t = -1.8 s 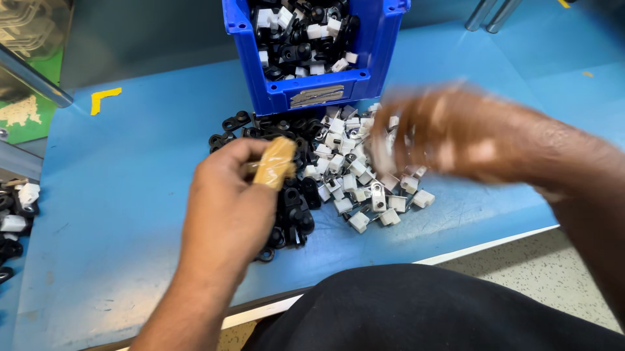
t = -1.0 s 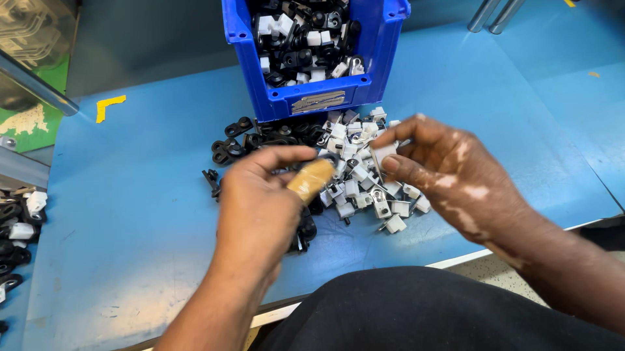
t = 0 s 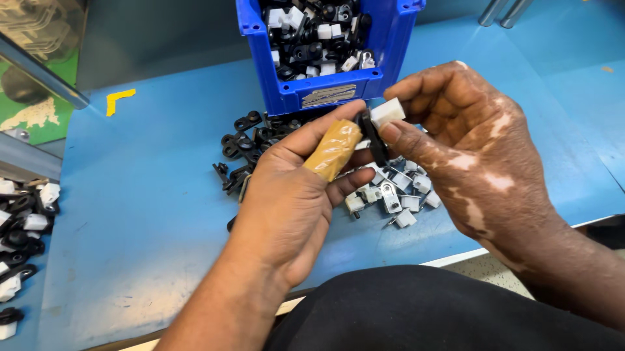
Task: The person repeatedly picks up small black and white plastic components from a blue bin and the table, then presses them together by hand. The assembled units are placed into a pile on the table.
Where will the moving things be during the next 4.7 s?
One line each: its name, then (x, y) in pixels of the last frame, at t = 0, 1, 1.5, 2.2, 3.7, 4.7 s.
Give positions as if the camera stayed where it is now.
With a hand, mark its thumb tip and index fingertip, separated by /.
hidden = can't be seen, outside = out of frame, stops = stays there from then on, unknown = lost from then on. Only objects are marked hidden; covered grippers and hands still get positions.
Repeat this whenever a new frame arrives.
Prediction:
black oval rubber piece: (373, 137) (287, 146) (288, 151) (309, 87) (325, 80) hidden
white block with metal bracket: (388, 113) (274, 104) (297, 94) (330, 75) (324, 130) hidden
left hand: (348, 141)/(362, 108) (254, 157)/(244, 116) (270, 132)/(265, 103) (287, 119)/(276, 86) (295, 125)/(290, 81) outside
right hand: (381, 135)/(391, 103) (279, 126)/(273, 101) (298, 138)/(308, 76) (307, 107)/(352, 62) (292, 172)/(344, 97) (279, 85)/(290, 34)

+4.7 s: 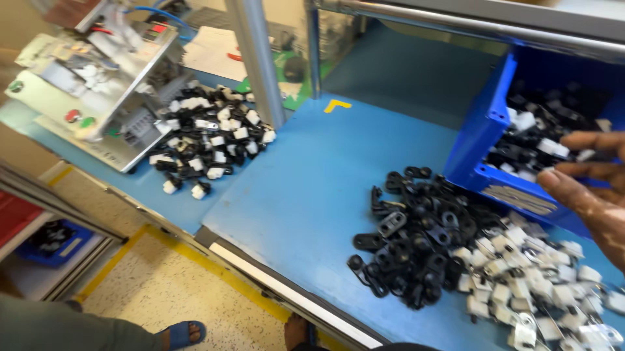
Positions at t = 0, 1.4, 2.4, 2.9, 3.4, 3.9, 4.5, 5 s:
left hand: (202, 140)/(209, 135) (146, 326)/(142, 310) (35, 335)/(24, 320) (276, 265)/(261, 242) (384, 276)/(374, 244) (376, 267)/(376, 245) (373, 276)/(381, 251) (361, 265)/(364, 244)
right hand: (540, 178)/(576, 145) (411, 163)/(420, 144) (449, 185)/(452, 161) (429, 275)/(430, 253) (448, 341)/(445, 304) (466, 332)/(461, 303) (480, 302)/(476, 285) (483, 287)/(480, 277)

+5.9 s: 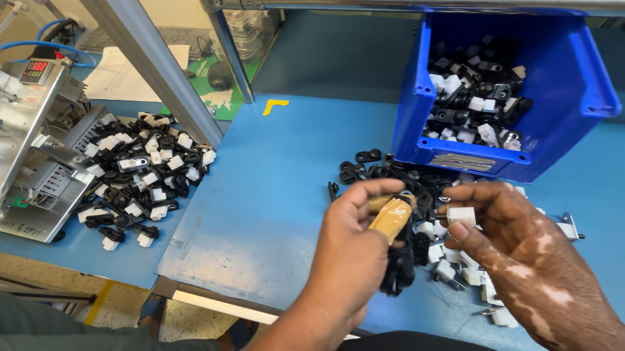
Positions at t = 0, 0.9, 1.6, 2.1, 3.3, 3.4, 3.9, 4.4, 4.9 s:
black oval rubber piece: (407, 201) (468, 206) (510, 171) (576, 216) hidden hidden (553, 189) hidden hidden
white block with metal bracket: (460, 216) (513, 215) (568, 174) outside (621, 208) (591, 226) (609, 228) (528, 233) hidden
left hand: (393, 226)/(401, 191) (448, 216)/(480, 216) (511, 191)/(523, 142) (606, 220)/(617, 166) (552, 193)/(544, 146) (561, 184)/(561, 145) (577, 200)/(571, 163) (493, 230)/(492, 197) (385, 151)/(381, 140)
right hand: (454, 229)/(455, 206) (522, 239)/(524, 208) (575, 205)/(596, 161) outside (599, 226)/(606, 193) (584, 245)/(606, 209) (570, 259)/outside (486, 265)/(518, 236) (506, 233)/(509, 209)

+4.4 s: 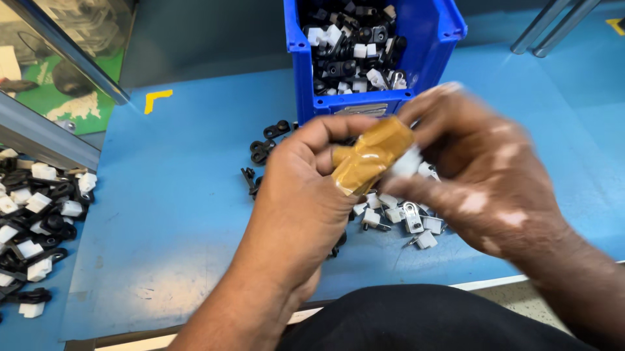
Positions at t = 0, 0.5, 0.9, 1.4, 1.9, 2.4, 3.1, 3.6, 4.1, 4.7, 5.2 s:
black oval rubber piece: (276, 129) (274, 116) (279, 185) (369, 196) (378, 171) (409, 142) (423, 121) (428, 102) (428, 131) (394, 164) hidden
white block with metal bracket: hidden hidden (373, 179) (377, 173) (400, 165) (426, 119) (476, 100) (485, 102) (419, 164) (408, 172) hidden
left hand: (378, 169)/(372, 138) (284, 121)/(277, 110) (269, 179)/(276, 160) (347, 176)/(357, 146) (353, 165)/(377, 171) (373, 151)/(375, 118) (388, 121)/(381, 100) (400, 97)/(389, 55) (407, 108)/(394, 75) (374, 160)/(375, 133) (288, 182)/(289, 165)
right hand: (377, 206)/(398, 168) (400, 167)/(399, 145) (373, 193)/(380, 167) (380, 174)/(359, 161) (410, 173)/(402, 144) (433, 147)/(443, 99) (447, 126)/(453, 84) (438, 110)/(448, 85) (389, 193)/(434, 126) (402, 210)/(428, 156) (399, 190)/(385, 158)

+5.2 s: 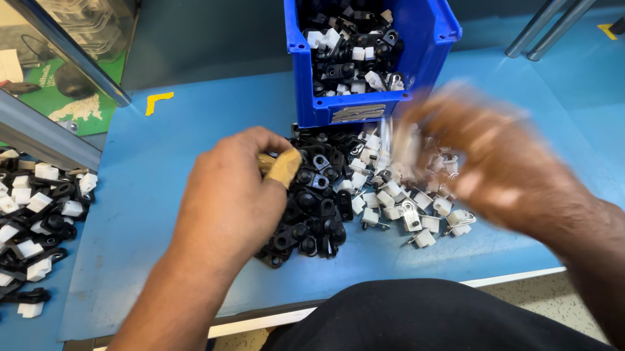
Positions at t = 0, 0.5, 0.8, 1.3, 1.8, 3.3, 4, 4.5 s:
black oval rubber piece: hidden (307, 154) (336, 144) (364, 157) (353, 143) (341, 112) (360, 101) hidden
white block with metal bracket: hidden (386, 200) (397, 151) (381, 143) (383, 140) (391, 103) (419, 83) (439, 85)
left hand: (285, 172)/(285, 157) (298, 165)/(307, 143) (331, 166)/(342, 144) (338, 147)/(353, 132) (343, 156)/(369, 146) (313, 98)/(318, 86) (333, 100)/(321, 78) (364, 65)/(337, 41)
right hand: (392, 178)/(378, 148) (383, 213)/(381, 195) (391, 163)/(392, 150) (386, 162)/(398, 121) (392, 153)/(389, 125) (356, 119)/(382, 73) (393, 112)/(408, 85) (397, 111)/(410, 83)

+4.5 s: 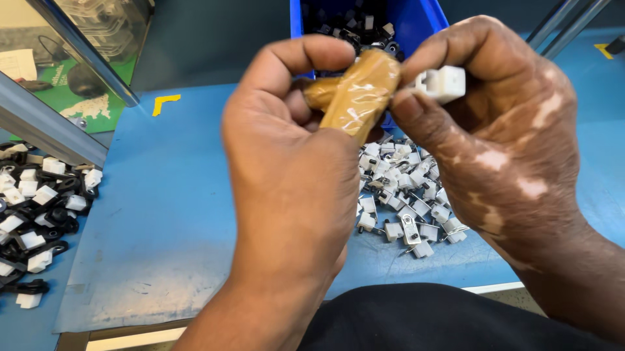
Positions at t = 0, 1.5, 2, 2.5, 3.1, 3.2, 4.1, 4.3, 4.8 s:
black oval rubber piece: hidden (411, 123) (381, 50) hidden hidden hidden hidden hidden hidden
white block with metal bracket: (442, 84) (425, 141) (391, 43) hidden hidden hidden hidden hidden hidden
black oval rubber piece: hidden hidden hidden (326, 162) (345, 159) (368, 175) (382, 163) (374, 148) (336, 160)
white block with metal bracket: (394, 231) (394, 231) (394, 231) (397, 228) (381, 164) (373, 150) (365, 135) (373, 120) (335, 123)
left hand: (375, 63)/(351, 42) (379, 125)/(378, 71) (306, 187)/(290, 171) (326, 174)/(322, 156) (339, 176)/(348, 147) (350, 172)/(360, 148) (356, 153)/(357, 129) (359, 148)/(368, 110) (329, 127)/(324, 106)
right hand: (404, 106)/(416, 83) (404, 188)/(450, 117) (435, 105)/(438, 57) (387, 218)/(380, 187) (399, 178)/(384, 165) (377, 165)/(371, 133) (384, 149)/(374, 127) (384, 130)/(385, 115) (347, 149)/(362, 111)

